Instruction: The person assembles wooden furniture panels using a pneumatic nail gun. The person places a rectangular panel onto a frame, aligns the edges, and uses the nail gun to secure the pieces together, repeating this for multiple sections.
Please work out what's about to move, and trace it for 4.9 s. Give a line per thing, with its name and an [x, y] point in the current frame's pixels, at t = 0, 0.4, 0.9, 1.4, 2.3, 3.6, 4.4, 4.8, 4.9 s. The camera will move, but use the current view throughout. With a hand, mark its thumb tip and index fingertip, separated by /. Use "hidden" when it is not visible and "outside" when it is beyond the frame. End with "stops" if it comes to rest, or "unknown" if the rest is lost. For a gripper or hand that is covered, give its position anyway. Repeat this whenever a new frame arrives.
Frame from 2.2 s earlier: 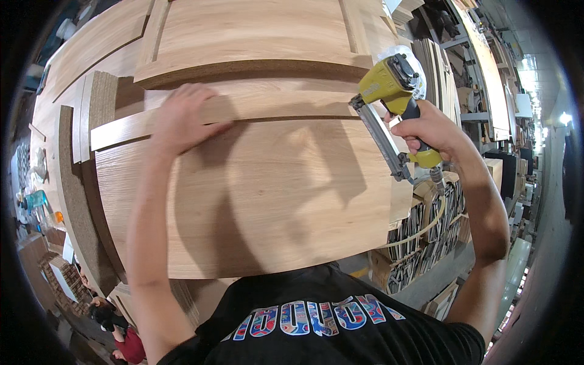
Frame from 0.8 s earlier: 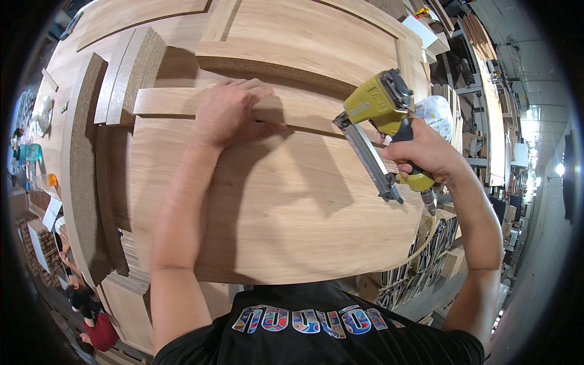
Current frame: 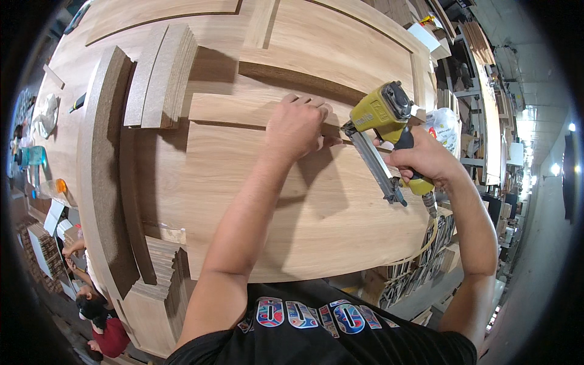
yellow-green pneumatic nail gun: [387, 122] [385, 123] [350, 109] [347, 105] [274, 88] [372, 179] [404, 219] [371, 199] [359, 191]
short wooden strip: [144, 75] [144, 75] [144, 75] [144, 75] [144, 75] [150, 70] [222, 198] [208, 178] [207, 174]
left hand: [318, 136]/[322, 114] [214, 103]/[230, 90] [212, 113]/[215, 94] [218, 122]/[215, 96] [224, 122]/[216, 94] [161, 74]/[143, 79] [227, 201]/[193, 187] [224, 195]/[190, 174] [227, 196]/[194, 176]
right hand: [387, 159]/[378, 147] [386, 161]/[382, 148] [352, 154]/[342, 138] [348, 150]/[344, 139] [285, 134]/[281, 115] [370, 228]/[375, 194] [394, 251]/[393, 225] [362, 239]/[370, 219] [353, 235]/[362, 213]

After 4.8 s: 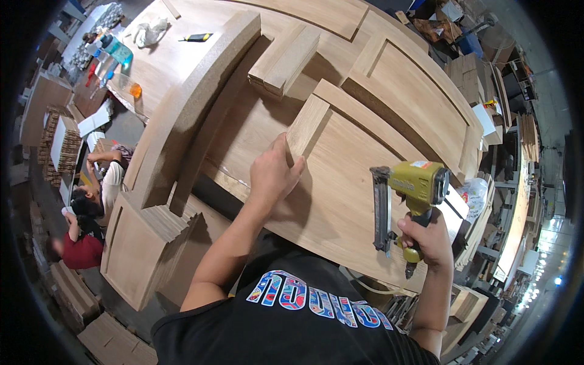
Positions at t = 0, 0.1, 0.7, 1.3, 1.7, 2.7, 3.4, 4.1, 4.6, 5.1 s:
yellow-green pneumatic nail gun: [413, 194] [409, 182] [384, 125] [376, 116] [373, 111] [356, 98] [335, 126] [318, 155] [305, 173] [302, 174]
short wooden strip: [303, 135] [304, 132] [305, 132] [304, 131] [304, 131] [304, 132] [301, 130] [283, 160] [276, 164] [275, 162]
left hand: [302, 158]/[283, 131] [304, 160]/[285, 134] [306, 160]/[287, 135] [308, 162]/[290, 135] [307, 162]/[289, 135] [307, 163]/[289, 134] [307, 162]/[288, 133] [277, 207]/[255, 188] [281, 204]/[258, 184] [280, 201]/[258, 182]
right hand: [399, 223]/[407, 214] [395, 213]/[404, 204] [377, 157]/[382, 151] [368, 143]/[371, 135] [366, 140]/[369, 130] [354, 128]/[357, 123] [338, 162]/[340, 150] [326, 194]/[330, 180] [314, 213]/[315, 194] [313, 214]/[313, 195]

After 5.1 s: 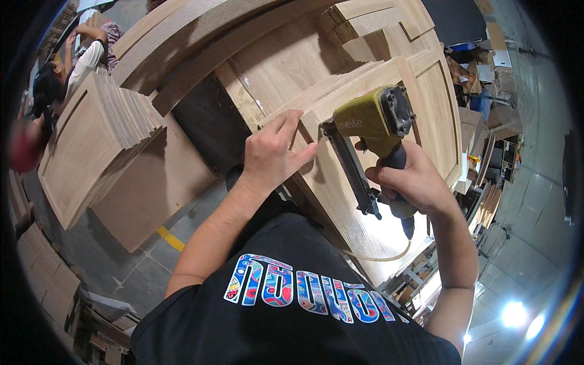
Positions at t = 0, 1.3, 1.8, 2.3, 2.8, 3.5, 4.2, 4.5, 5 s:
yellow-green pneumatic nail gun: [372, 128] [399, 142] [396, 143] [393, 162] [396, 162] [398, 172] [400, 187] stops
short wooden strip: [338, 100] [350, 98] [350, 102] [351, 103] [350, 103] [350, 103] [345, 98] stops
left hand: [309, 144]/[299, 112] [314, 143]/[301, 113] [311, 149]/[297, 117] [315, 156]/[287, 123] [312, 154]/[277, 129] [310, 149]/[282, 130] [305, 152]/[284, 107] [319, 158]/[292, 122] [320, 156]/[293, 125]
right hand: [371, 174]/[366, 154] [389, 184]/[393, 177] [385, 184]/[386, 171] [381, 203]/[381, 186] [383, 198]/[383, 188] [396, 203]/[411, 175] [323, 145]/[322, 94] [328, 148]/[310, 109] [324, 149]/[314, 110]

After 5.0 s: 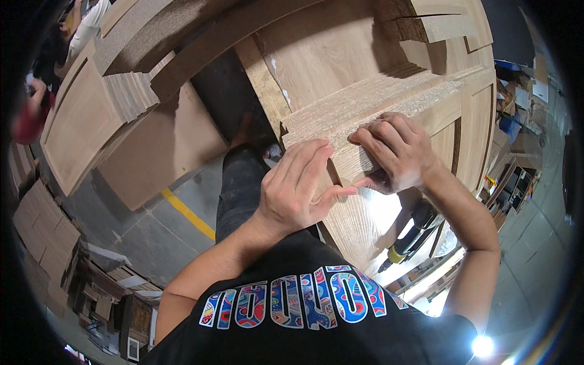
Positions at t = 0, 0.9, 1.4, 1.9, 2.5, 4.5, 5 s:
yellow-green pneumatic nail gun: [418, 226] [418, 226] [420, 214] [429, 225] [408, 203] [371, 294] [343, 315]
short wooden strip: hidden hidden hidden hidden hidden [438, 1] [449, 6]
left hand: [352, 189]/[329, 148] [337, 179]/[325, 143] [330, 168]/[316, 137] [338, 166]/[318, 138] [341, 172]/[319, 145] [404, 0]/outside [441, 7]/outside
right hand: [358, 178]/[358, 129] [358, 174]/[361, 124] [398, 228]/[438, 223] [404, 255]/[404, 216] [382, 244]/[380, 220] [356, 298]/[357, 295] [334, 319]/[339, 313]

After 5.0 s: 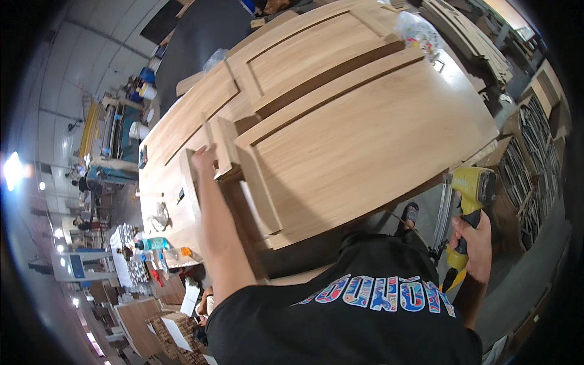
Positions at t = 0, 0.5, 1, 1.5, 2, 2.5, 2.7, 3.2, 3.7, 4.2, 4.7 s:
yellow-green pneumatic nail gun: [469, 197] [514, 158] [523, 130] [495, 76] [491, 69] [491, 70] [490, 71] [491, 71] [488, 72] [454, 45] [441, 38]
short wooden strip: [209, 141] [359, 141] [436, 108] [432, 97] [431, 101] [431, 101] [431, 100] [431, 101] [433, 101] [431, 89] [432, 89]
left hand: [212, 147]/[204, 148] [371, 150]/[353, 140] [454, 117]/[420, 96] [443, 101]/[418, 82] [440, 105]/[415, 85] [439, 104]/[415, 86] [440, 104]/[415, 85] [440, 105]/[417, 84] [441, 103]/[418, 83] [444, 101]/[423, 80] [447, 100]/[423, 80]
right hand: [455, 219]/[459, 207] [507, 176]/[508, 169] [518, 143]/[514, 128] [495, 93]/[494, 93] [493, 85]/[493, 86] [494, 85]/[492, 85] [493, 87]/[486, 81] [493, 87]/[492, 88] [492, 88]/[491, 89] [464, 61]/[456, 62] [450, 52]/[442, 53]

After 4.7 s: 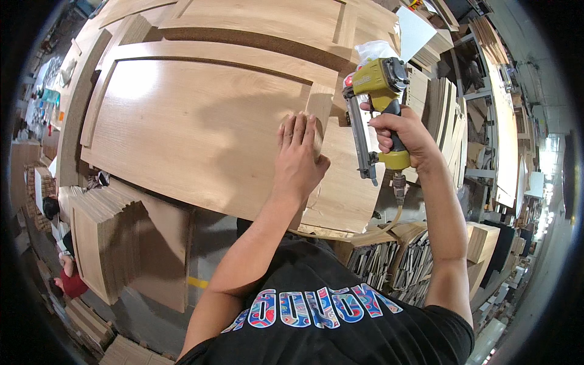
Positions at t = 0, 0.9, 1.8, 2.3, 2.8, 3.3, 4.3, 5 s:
yellow-green pneumatic nail gun: [377, 94] [367, 117] [358, 166] [350, 160] [378, 144] [348, 84] [342, 109] [338, 117]
short wooden strip: [313, 132] [305, 141] [296, 141] [303, 140] [312, 131] [317, 135] [314, 135] [306, 150]
left hand: [322, 158]/[310, 115] [315, 157]/[306, 115] [311, 153]/[301, 113] [311, 154]/[305, 114] [321, 155]/[310, 114] [326, 159]/[314, 116] [322, 157]/[299, 112] [310, 197]/[281, 167]
right hand: [372, 119]/[364, 110] [359, 142]/[363, 136] [310, 107]/[321, 97] [328, 164]/[351, 146] [373, 159]/[374, 159] [352, 119]/[348, 111] [354, 150]/[355, 142] [350, 156]/[347, 140]

